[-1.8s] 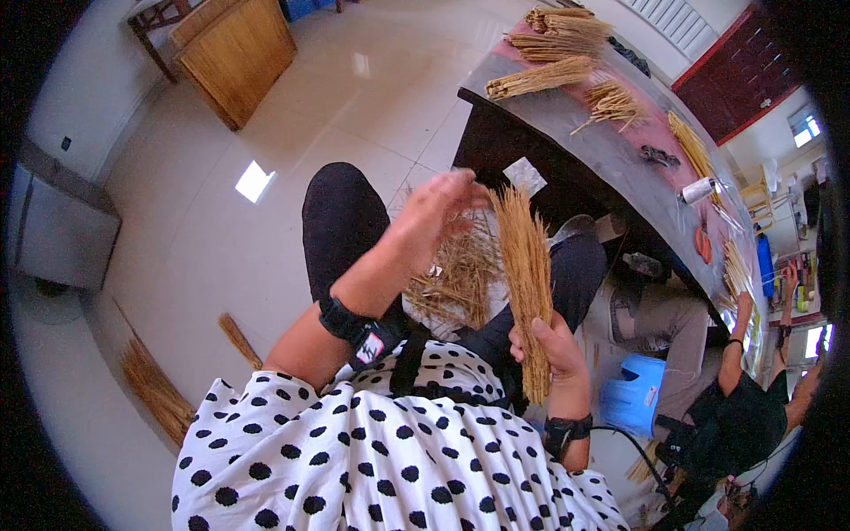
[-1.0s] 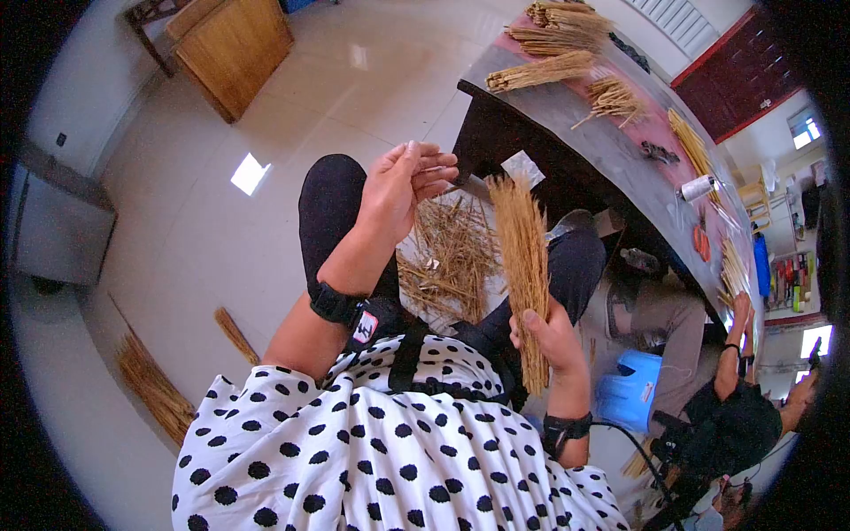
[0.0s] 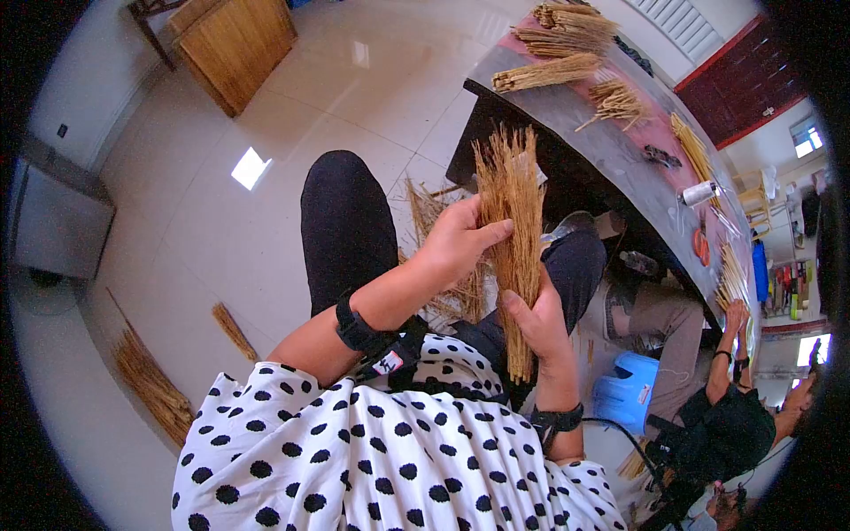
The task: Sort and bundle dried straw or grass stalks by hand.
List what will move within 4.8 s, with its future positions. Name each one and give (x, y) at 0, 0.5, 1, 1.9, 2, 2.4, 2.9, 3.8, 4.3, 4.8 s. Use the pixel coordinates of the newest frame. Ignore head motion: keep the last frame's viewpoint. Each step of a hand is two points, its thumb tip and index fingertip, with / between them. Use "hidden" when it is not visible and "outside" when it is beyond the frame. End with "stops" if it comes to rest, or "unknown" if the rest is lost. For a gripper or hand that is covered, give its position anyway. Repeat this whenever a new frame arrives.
bundle of dried straw stalks: (517, 246) (524, 273) (522, 244) (527, 252) (527, 252) (517, 267) (519, 242) (517, 263) (507, 258) (505, 270)
left hand: (513, 225)/(519, 209) (413, 135)/(430, 136) (521, 238)/(520, 213) (517, 237)/(526, 216) (518, 239)/(526, 218) (449, 152)/(455, 152) (523, 235)/(524, 214) (473, 178)/(469, 169) (510, 213)/(510, 202) (518, 215)/(518, 208)
right hand: (503, 292)/(523, 254) (517, 322)/(514, 292) (525, 271)/(528, 249) (524, 279)/(525, 253) (524, 278)/(524, 253) (521, 293)/(514, 274) (518, 269)/(522, 249) (525, 288)/(524, 272) (510, 287)/(519, 270) (510, 299)/(511, 276)

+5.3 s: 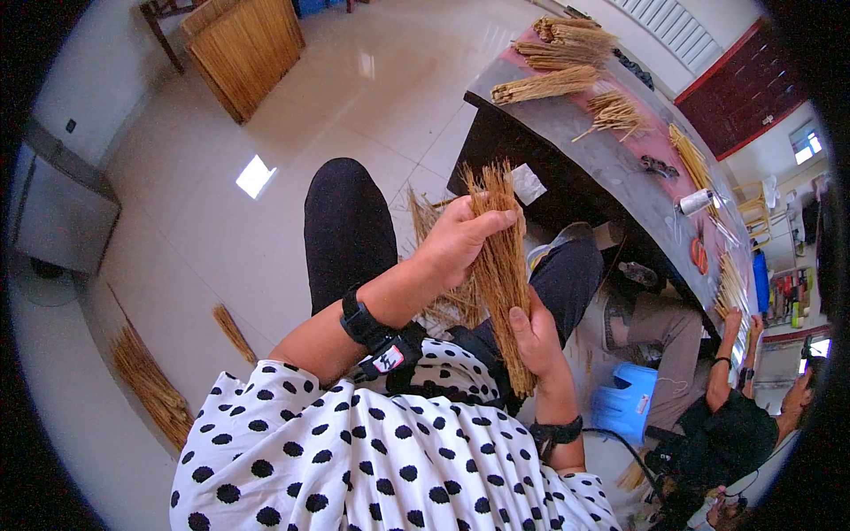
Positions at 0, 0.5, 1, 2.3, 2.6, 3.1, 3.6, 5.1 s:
bundle of dried straw stalks: (505, 273) (520, 290) (561, 302) (467, 208) (620, 138) (605, 83) (554, 71) (543, 90)
left hand: (511, 214)/(515, 210) (528, 218)/(531, 216) (488, 143)/(490, 157) (286, 19)/(319, 20) (418, 33)/(409, 26) (594, 112)/(585, 86) (553, 99)/(554, 93) (532, 85)/(533, 90)
right hand: (510, 305)/(508, 283) (524, 323)/(528, 296) (564, 328)/(553, 311) (483, 238)/(476, 213) (643, 167)/(609, 157) (608, 97)/(604, 92) (565, 99)/(563, 93) (533, 117)/(546, 97)

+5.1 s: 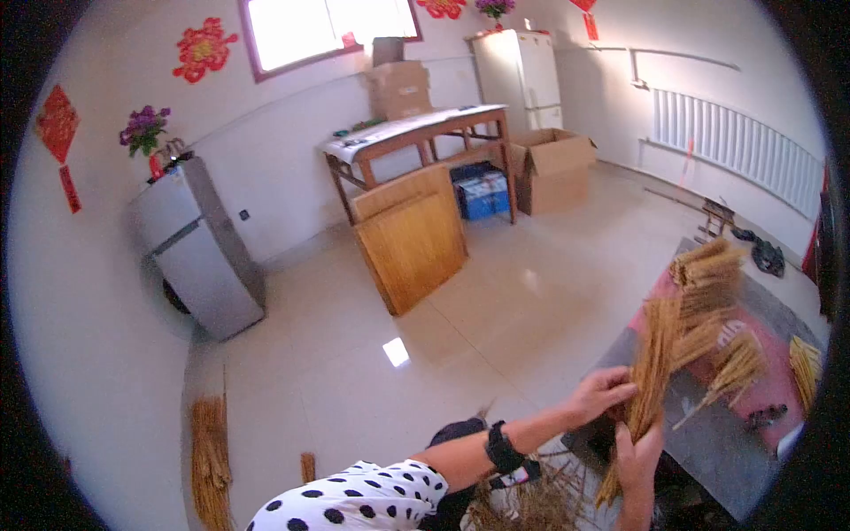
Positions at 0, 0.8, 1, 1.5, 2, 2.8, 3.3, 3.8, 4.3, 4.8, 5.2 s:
bundle of dried straw stalks: (644, 392) (643, 388) (644, 390) (624, 402) (633, 411) (632, 405) (629, 394) (638, 404) (617, 417) (620, 431) (617, 433)
left hand: (634, 387)/(636, 388) (638, 397)/(638, 386) (631, 394)/(638, 385) (603, 361)/(610, 359) (632, 382)/(632, 383) (584, 329)/(593, 337) (632, 390)/(629, 380) (635, 413)/(632, 388) (629, 386)/(635, 377) (638, 405)/(646, 393) (639, 392)/(645, 391)
right hand: (622, 427)/(645, 399) (618, 423)/(652, 401) (624, 418)/(656, 397) (615, 426)/(639, 405) (634, 417)/(633, 405) (637, 411)/(624, 409) (620, 416)/(645, 398) (642, 411)/(655, 393) (624, 413)/(635, 400) (642, 412)/(643, 406) (638, 414)/(636, 412)

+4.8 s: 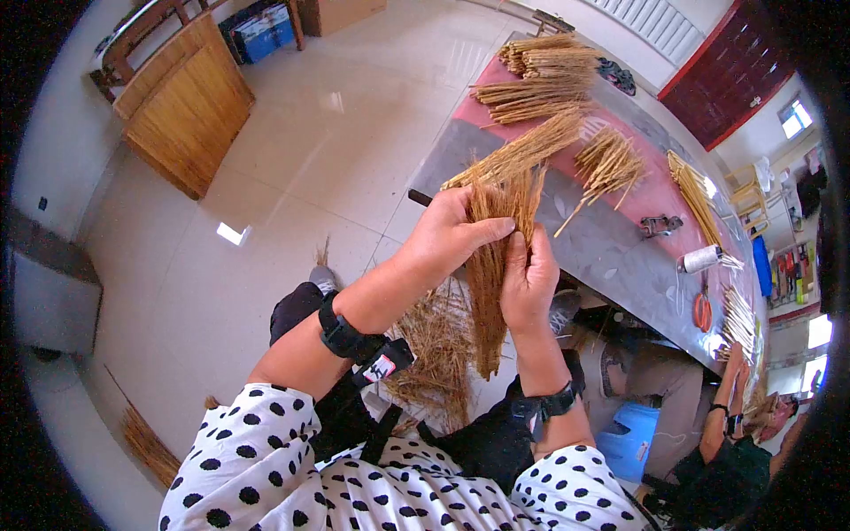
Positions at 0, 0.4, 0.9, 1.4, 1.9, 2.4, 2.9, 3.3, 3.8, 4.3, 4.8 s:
bundle of dried straw stalks: (493, 263) (489, 266) (483, 269) (490, 260) (483, 261) (477, 261) (479, 261) (502, 258) (515, 249) (490, 263) (470, 269)
left hand: (508, 223)/(514, 204) (504, 206)/(513, 203) (453, 161)/(470, 172) (505, 214)/(500, 191) (495, 202)/(501, 191) (484, 201)/(490, 188) (468, 176)/(472, 176) (438, 205)/(434, 219) (468, 168)/(473, 157) (513, 233)/(517, 213) (469, 173)/(474, 168)
right hand: (517, 232)/(514, 223) (512, 236)/(506, 231) (500, 235)/(504, 244) (504, 226)/(509, 233) (500, 231)/(501, 230) (494, 236)/(495, 233) (495, 237)/(498, 232) (521, 225)/(520, 227) (540, 220)/(537, 221) (512, 234)/(507, 217) (487, 240)/(482, 238)

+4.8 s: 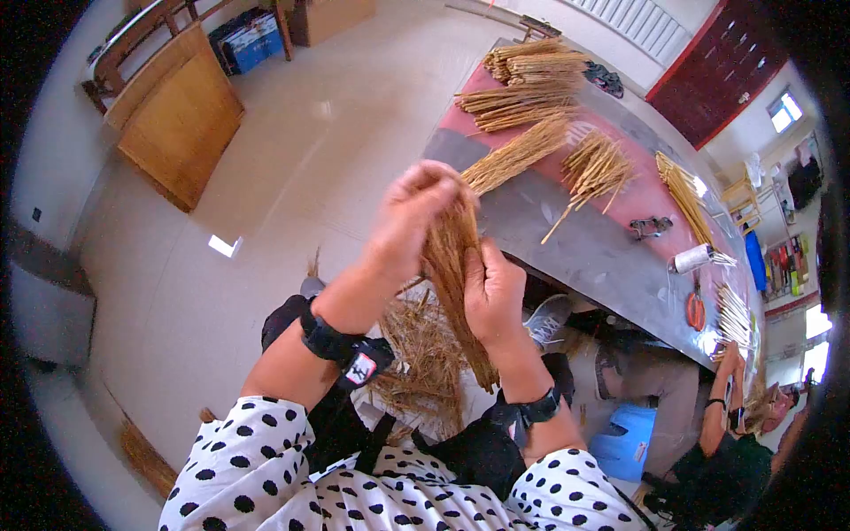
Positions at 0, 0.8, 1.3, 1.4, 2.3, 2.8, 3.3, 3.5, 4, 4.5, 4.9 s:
bundle of dried straw stalks: (456, 279) (489, 273) (483, 282) (486, 283) (490, 229) (495, 231) (491, 240) (488, 241) (486, 242) (478, 240) (487, 241)
left hand: (452, 184)/(457, 178) (492, 233)/(500, 222) (457, 186)/(468, 199) (447, 179)/(460, 194) (479, 223)/(482, 204) (474, 218)/(479, 203) (449, 177)/(451, 191) (445, 174)/(452, 185) (447, 177)/(463, 179) (437, 176)/(448, 176) (417, 163)/(430, 158)
right hand: (472, 249)/(467, 247) (509, 234)/(505, 221) (498, 238)/(495, 226) (500, 238)/(497, 225) (497, 241)/(529, 211) (494, 235)/(509, 210) (495, 235)/(496, 216) stops

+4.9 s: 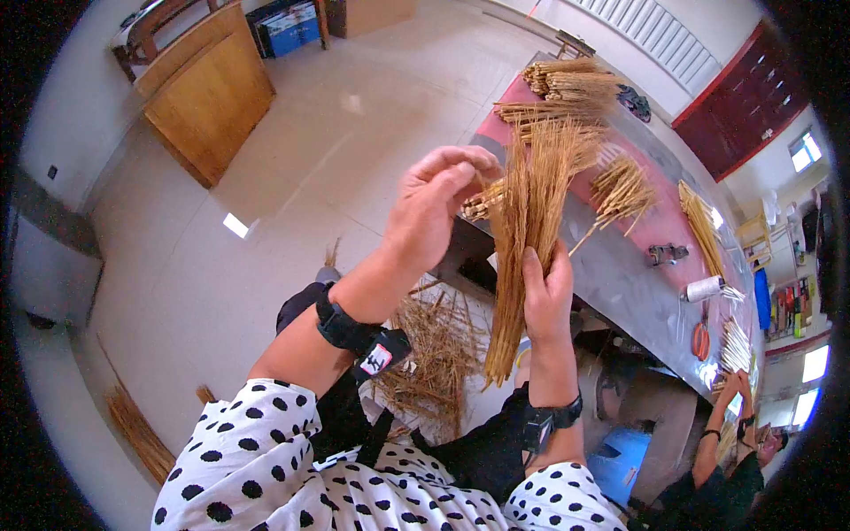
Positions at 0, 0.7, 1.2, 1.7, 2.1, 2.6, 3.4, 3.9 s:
left hand: (470, 166)/(483, 163) (520, 224)/(509, 214) (508, 201)/(514, 209) (508, 211)/(516, 203) (509, 216)/(521, 203) (512, 224)/(522, 205) (503, 185)/(513, 189) (514, 214)/(522, 200)
right hand: (527, 248)/(530, 230) (519, 249)/(544, 225) (529, 246)/(544, 224) (518, 250)/(540, 226) (517, 251)/(539, 227) (513, 258)/(537, 227) (518, 248)/(534, 229) (526, 245)/(529, 223)

